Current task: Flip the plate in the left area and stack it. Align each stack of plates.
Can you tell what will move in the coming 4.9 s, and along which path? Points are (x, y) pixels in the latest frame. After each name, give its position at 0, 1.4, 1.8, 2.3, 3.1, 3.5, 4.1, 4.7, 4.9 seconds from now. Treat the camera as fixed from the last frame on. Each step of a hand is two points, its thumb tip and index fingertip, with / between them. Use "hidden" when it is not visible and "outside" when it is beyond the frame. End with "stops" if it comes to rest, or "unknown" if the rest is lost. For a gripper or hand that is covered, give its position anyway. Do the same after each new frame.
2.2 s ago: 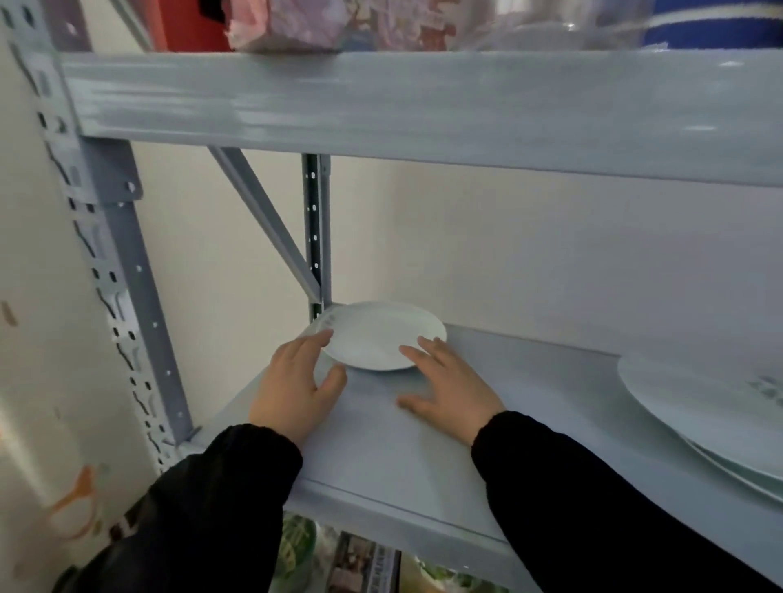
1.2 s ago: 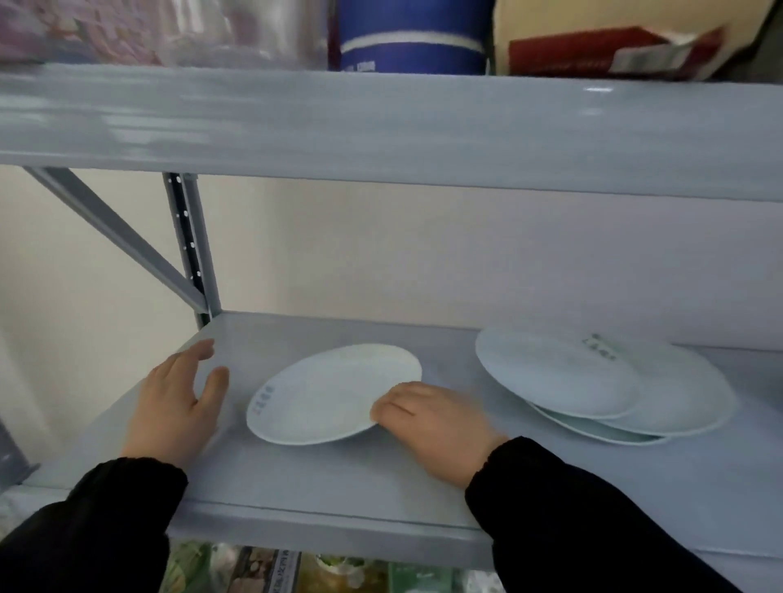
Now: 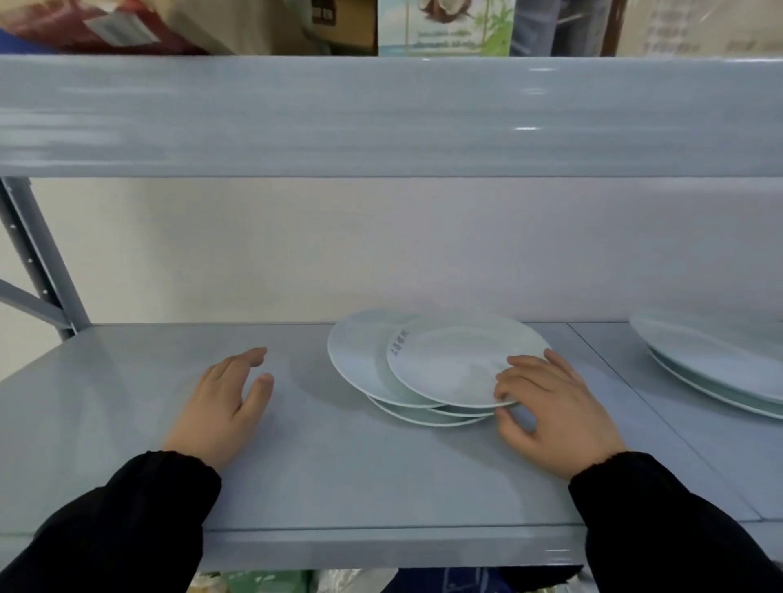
stack of three white plates: (719, 363) (719, 363) (719, 363) (719, 363) (719, 363) (739, 367) (740, 372) (754, 388) (755, 399)
left hand: (266, 375)/(264, 351) (253, 377)/(244, 358) (248, 380)/(243, 351) (586, 367)/(558, 293) (686, 335)/(644, 311) (672, 344)/(644, 319) (691, 366)/(704, 354) (679, 356)/(672, 371) (671, 359)/(657, 379)
right hand: (504, 410)/(502, 404) (638, 421)/(635, 361) (644, 419)/(657, 364) outside outside outside outside outside outside

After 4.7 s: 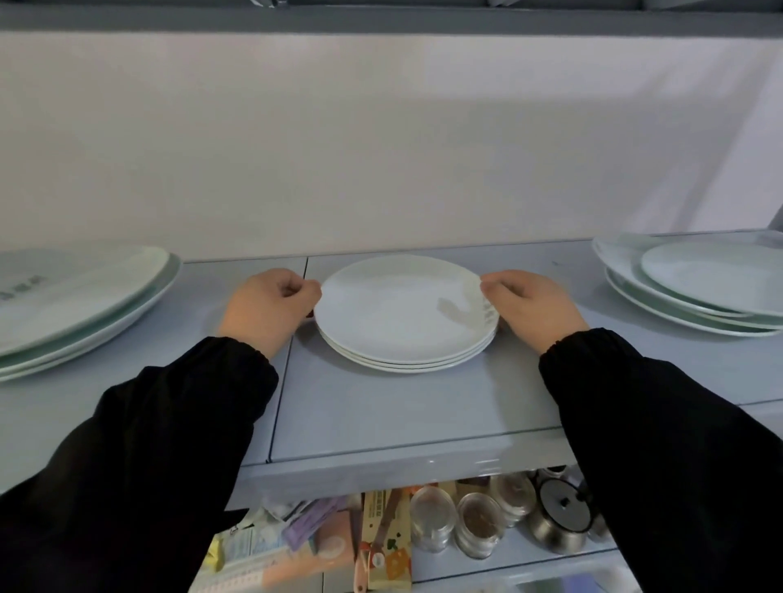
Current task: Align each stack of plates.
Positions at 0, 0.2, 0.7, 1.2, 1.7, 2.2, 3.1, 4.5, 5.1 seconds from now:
white plate with printed characters: (67, 297) (67, 297) (67, 297) (67, 297) (67, 297) (67, 297) (67, 297) (17, 318) (35, 316)
stack of white plates: (66, 318) (66, 318) (66, 318) (66, 318) (66, 318) (66, 318) (66, 318) (47, 333) (58, 332)
stack of three white plates: (406, 313) (398, 324) (390, 349) (392, 350) (393, 349) (394, 350) (398, 343) stops
left hand: (314, 282)/(314, 301) (299, 287)/(293, 310) (281, 309)/(273, 335) (315, 344)/(302, 317) (310, 340)/(302, 314) (306, 335)/(311, 291) outside outside outside
right hand: (489, 282)/(477, 294) (486, 284)/(478, 302) (481, 296)/(484, 312) (472, 305)/(451, 299) (480, 315)/(449, 301) (474, 323)/(444, 299) (41, 266)/(91, 204) (30, 324)/(104, 292) (83, 324)/(115, 291)

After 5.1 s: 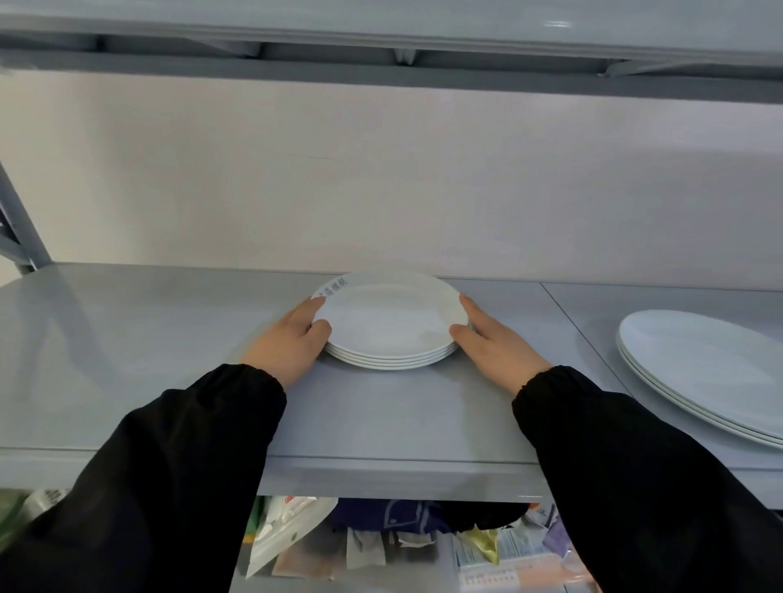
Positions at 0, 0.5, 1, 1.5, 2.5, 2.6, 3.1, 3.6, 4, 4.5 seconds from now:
white plate with printed characters: (390, 314) (417, 327) (492, 354) (505, 357) (508, 356) (508, 355) (499, 348) stops
stack of white plates: (390, 329) (416, 342) (489, 369) (501, 374) (505, 371) (504, 371) (495, 364) stops
left hand: (321, 321)/(324, 295) (351, 338)/(348, 309) (439, 367)/(430, 339) (480, 413)/(423, 319) (476, 407)/(426, 325) (477, 408)/(424, 325) (470, 398)/(433, 331) (682, 383)/(605, 299) outside outside
right hand: (455, 326)/(456, 300) (497, 340)/(496, 304) (585, 382)/(583, 339) (592, 415)/(599, 338) (588, 429)/(599, 339) (588, 429)/(597, 339) (595, 406)/(599, 349) (773, 419)/(744, 347) outside outside

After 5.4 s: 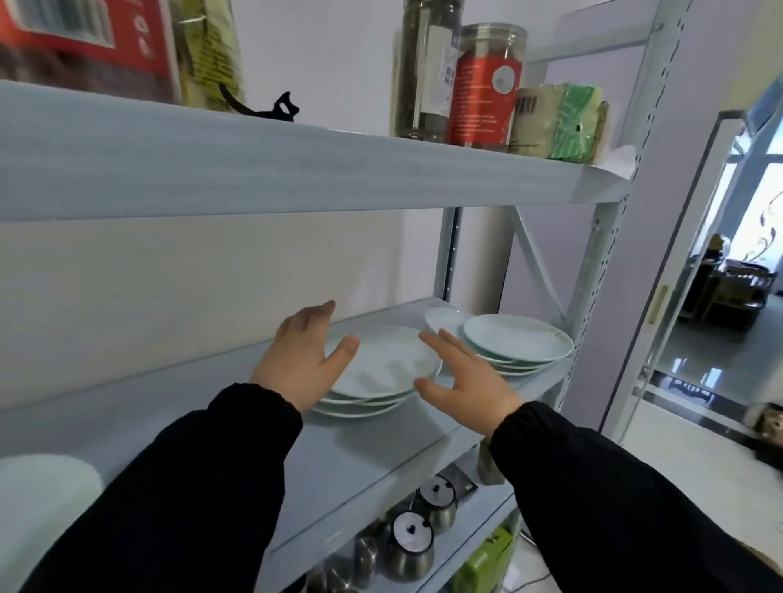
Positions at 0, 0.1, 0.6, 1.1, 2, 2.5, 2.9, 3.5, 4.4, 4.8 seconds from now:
stack of four white plates: (371, 369) (371, 369) (362, 372) (347, 378) (332, 401) (293, 433) (263, 441) (282, 433) (266, 436) (265, 436)
left hand: (351, 334)/(328, 298) (346, 329)/(324, 295) (292, 331)/(270, 335) (304, 372)/(302, 353) (294, 413)/(285, 384) (311, 495)/(234, 433) (256, 520)/(174, 450) (248, 516)/(180, 443) (240, 512)/(181, 445) (243, 510)/(183, 442)
right hand: (416, 379)/(420, 330) (418, 370)/(426, 325) (422, 348)/(427, 337) (404, 359)/(400, 333) (395, 370)/(391, 363) (355, 400)/(353, 391) (336, 410)/(312, 394) (352, 459)/(324, 400) (350, 469)/(324, 397) (345, 471)/(320, 396)

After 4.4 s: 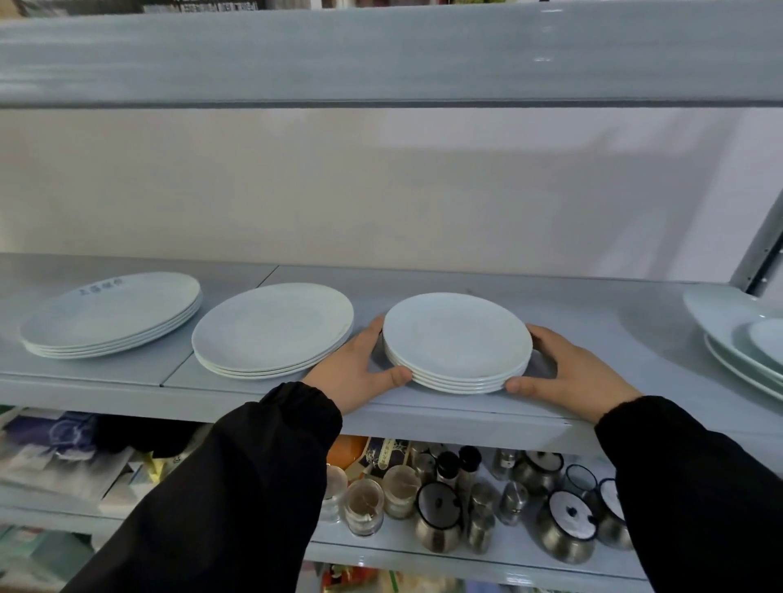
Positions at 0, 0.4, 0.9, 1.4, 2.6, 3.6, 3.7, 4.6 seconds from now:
stack of four white plates: (456, 342) (456, 343) (455, 343) (433, 341) stops
stack of four white plates: (740, 340) (740, 340) (740, 340) (740, 340) outside outside outside outside
left hand: (413, 368)/(394, 308) (415, 367)/(395, 306) (413, 358)/(391, 306) (515, 319)/(492, 264) (718, 292)/(675, 275) (729, 339)/(731, 329) (731, 339)/(732, 328) (692, 393)/(644, 314)
right hand: (505, 385)/(509, 323) (501, 386)/(505, 318) (501, 377)/(507, 316) (630, 375)/(627, 297) outside outside outside (768, 368)/(742, 336)

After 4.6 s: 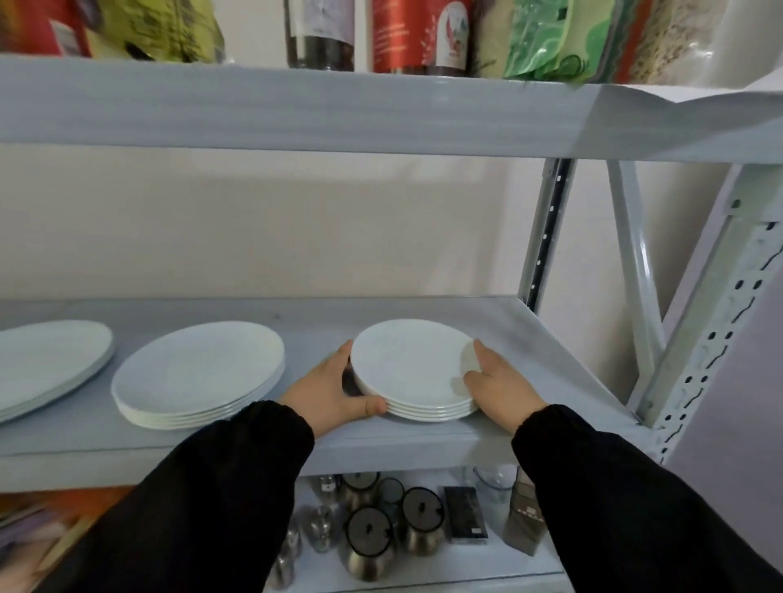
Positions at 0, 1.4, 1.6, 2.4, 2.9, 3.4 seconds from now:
stack of four white plates: (416, 369) (393, 367) (392, 366) (390, 365) (391, 367) (397, 364)
left hand: (392, 404)/(372, 332) (353, 405)/(332, 344) (351, 403)/(331, 343) (347, 398)/(330, 343) (350, 400)/(328, 340) (345, 403)/(318, 343)
right hand: (473, 373)/(467, 345) (414, 411)/(432, 351) (416, 407)/(431, 353) (415, 411)/(429, 347) (414, 410)/(427, 346) (409, 415)/(424, 348)

